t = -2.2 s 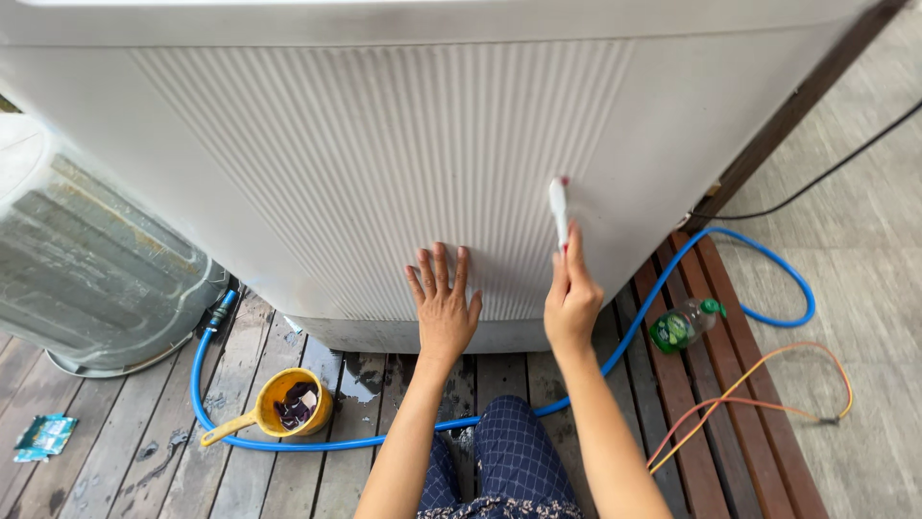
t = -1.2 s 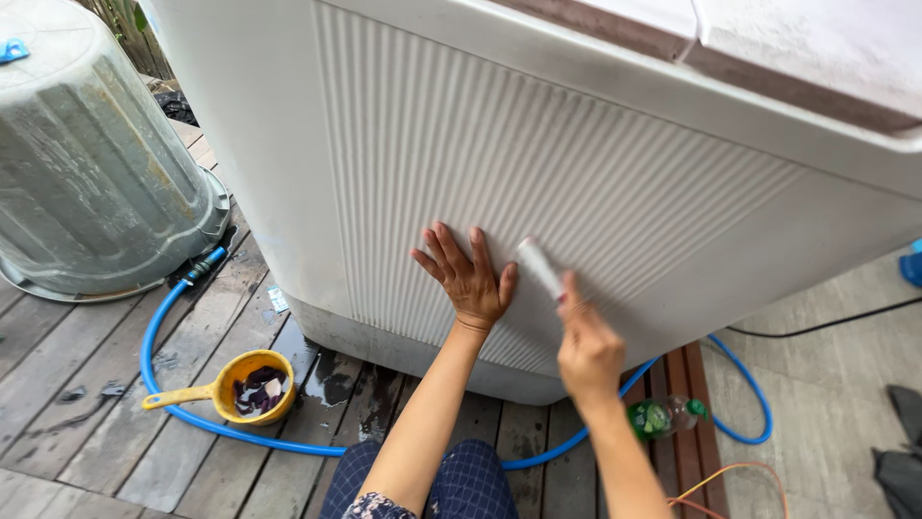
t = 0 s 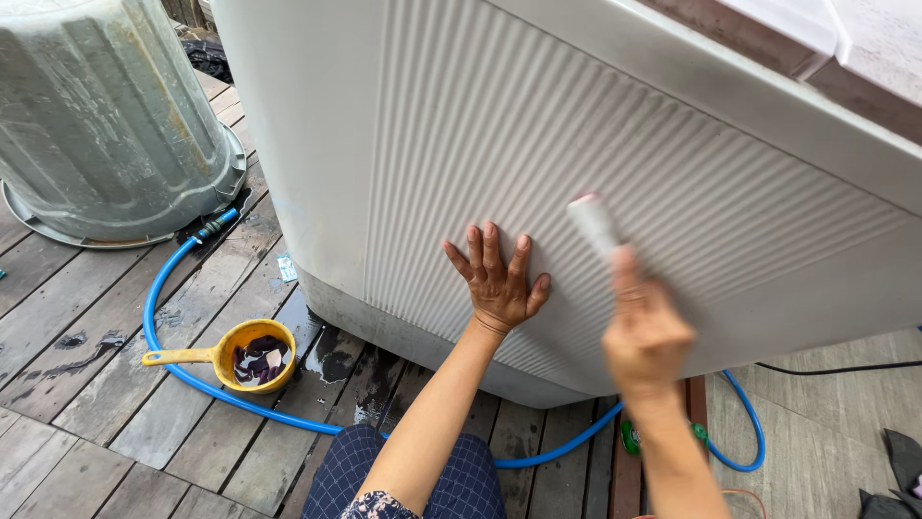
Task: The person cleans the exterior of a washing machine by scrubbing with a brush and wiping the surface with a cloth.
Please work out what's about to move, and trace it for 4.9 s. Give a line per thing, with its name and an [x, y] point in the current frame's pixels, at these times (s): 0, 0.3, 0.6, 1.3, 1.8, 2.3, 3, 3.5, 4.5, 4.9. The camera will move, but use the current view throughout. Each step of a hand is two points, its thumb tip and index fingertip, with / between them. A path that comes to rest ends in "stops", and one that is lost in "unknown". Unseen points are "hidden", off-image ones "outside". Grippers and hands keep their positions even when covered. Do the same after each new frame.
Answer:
white scrub brush with red bristles: [601, 236] [724, 163] [663, 186] [905, 257] [791, 222] [861, 267] [844, 306] [738, 305] outside outside
left hand: [545, 276]/[524, 235] [543, 276]/[522, 236] [541, 277]/[522, 237] [543, 275]/[524, 234] [537, 270]/[518, 230] [535, 269]/[518, 229] [531, 274]/[514, 235] [523, 275]/[504, 236] [511, 275]/[489, 234] [506, 272]/[486, 232]
right hand: [654, 281]/[645, 249] [688, 244]/[704, 215] [683, 253]/[694, 216] [786, 252]/[808, 222] [743, 274]/[795, 254] [782, 292]/[848, 285] [767, 326]/[838, 325] [718, 333]/[774, 323] [849, 323]/outside [850, 293]/outside

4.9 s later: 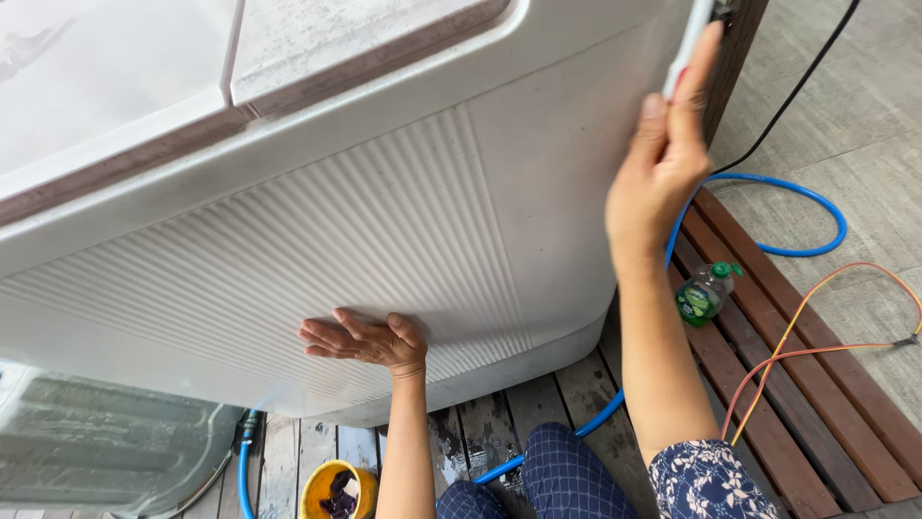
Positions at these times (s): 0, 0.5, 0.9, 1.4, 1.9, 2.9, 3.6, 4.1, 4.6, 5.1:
white scrub brush with red bristles: [687, 46] [559, 128] [547, 132] [493, 152] [487, 261] [516, 274] [539, 220] [489, 233] [455, 276] [472, 263]
left hand: [385, 320]/[331, 314] [391, 316]/[337, 309] [395, 314]/[342, 309] [400, 308]/[349, 301] [401, 305]/[350, 298] [402, 304]/[352, 294] [400, 303]/[350, 292] stops
right hand: [617, 122]/[662, 74] [575, 183]/[599, 140] [544, 196]/[557, 156] [526, 205]/[549, 164] [539, 260]/[508, 246] [545, 284]/[536, 266] [541, 265]/[540, 242] [503, 273]/[497, 255] [479, 309]/[471, 284] [490, 295]/[484, 271]

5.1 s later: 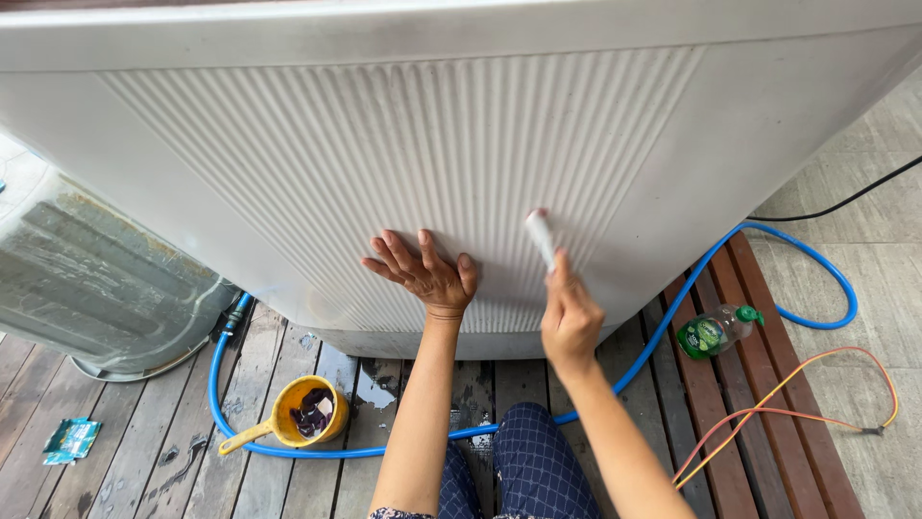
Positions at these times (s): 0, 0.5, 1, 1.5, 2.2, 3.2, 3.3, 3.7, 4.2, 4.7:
white scrub brush with red bristles: [545, 244] [600, 235] [581, 274] [593, 277] [677, 206] [678, 111] [530, 176] [631, 113] [551, 108] [531, 150]
left hand: [459, 256]/[421, 230] [459, 258]/[420, 232] [459, 261]/[419, 235] [458, 262]/[419, 237] [464, 264]/[423, 240] [455, 258]/[416, 232] [454, 259]/[415, 232] [372, 227]/[306, 215] [346, 247]/[273, 231] [342, 249]/[282, 226]
right hand: [549, 280]/[557, 255] [590, 275]/[611, 251] [580, 297]/[601, 274] [590, 295]/[615, 270] [651, 253]/[686, 225] [633, 190]/[670, 147] [553, 224]/[552, 192] [599, 190]/[617, 148] [547, 190]/[557, 150] [536, 219]/[537, 185]

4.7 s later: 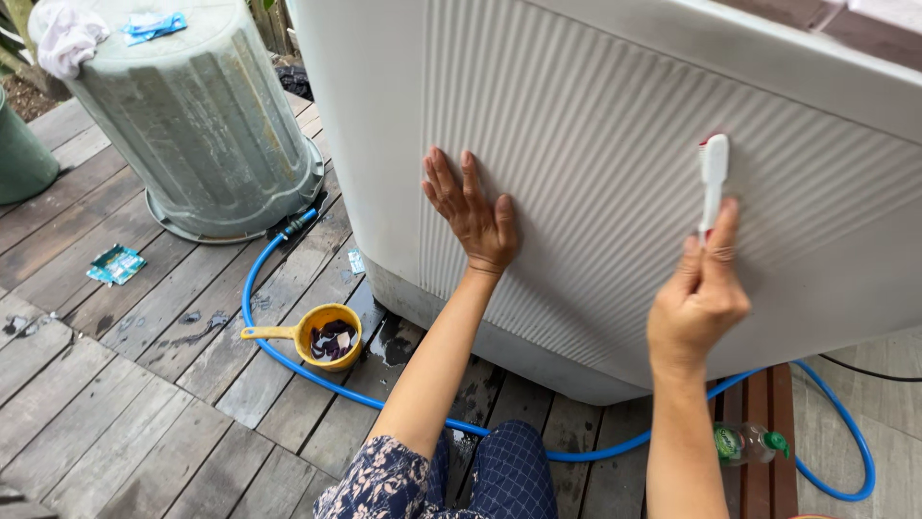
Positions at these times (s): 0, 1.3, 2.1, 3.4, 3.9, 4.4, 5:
white scrub brush with red bristles: [713, 187] [621, 174] [626, 123] [835, 193] [807, 185] [666, 318] [579, 328]
left hand: [496, 197]/[461, 155] [497, 198]/[472, 156] [492, 199]/[466, 158] [484, 193]/[458, 152] [488, 193]/[462, 151] [491, 203]/[465, 162] [522, 330]/[520, 286]
right hand: [678, 248]/[709, 217] [631, 228]/[644, 194] [632, 192]/[663, 152] [755, 241]/[798, 214] [758, 236]/[820, 217] [669, 345]/[685, 323] [602, 348]/[604, 355]

